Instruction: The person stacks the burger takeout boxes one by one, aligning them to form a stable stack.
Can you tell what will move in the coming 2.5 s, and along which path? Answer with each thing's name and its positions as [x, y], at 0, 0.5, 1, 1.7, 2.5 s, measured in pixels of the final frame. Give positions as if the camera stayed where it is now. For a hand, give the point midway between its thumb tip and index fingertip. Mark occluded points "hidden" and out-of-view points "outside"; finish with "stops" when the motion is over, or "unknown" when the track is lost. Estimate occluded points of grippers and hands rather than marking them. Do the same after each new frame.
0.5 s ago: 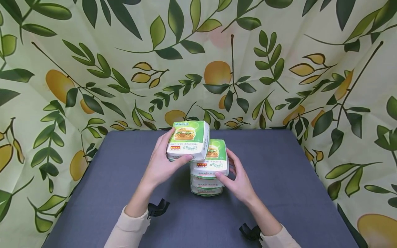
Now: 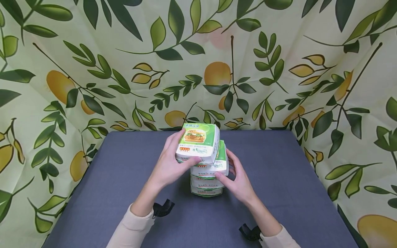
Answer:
green and white burger takeout box: [198, 143] [206, 143] [209, 146] stops
left hand: [193, 144] [201, 144] [203, 146] [199, 149] [199, 148]
right hand: [223, 162] [224, 162] [231, 155] stops

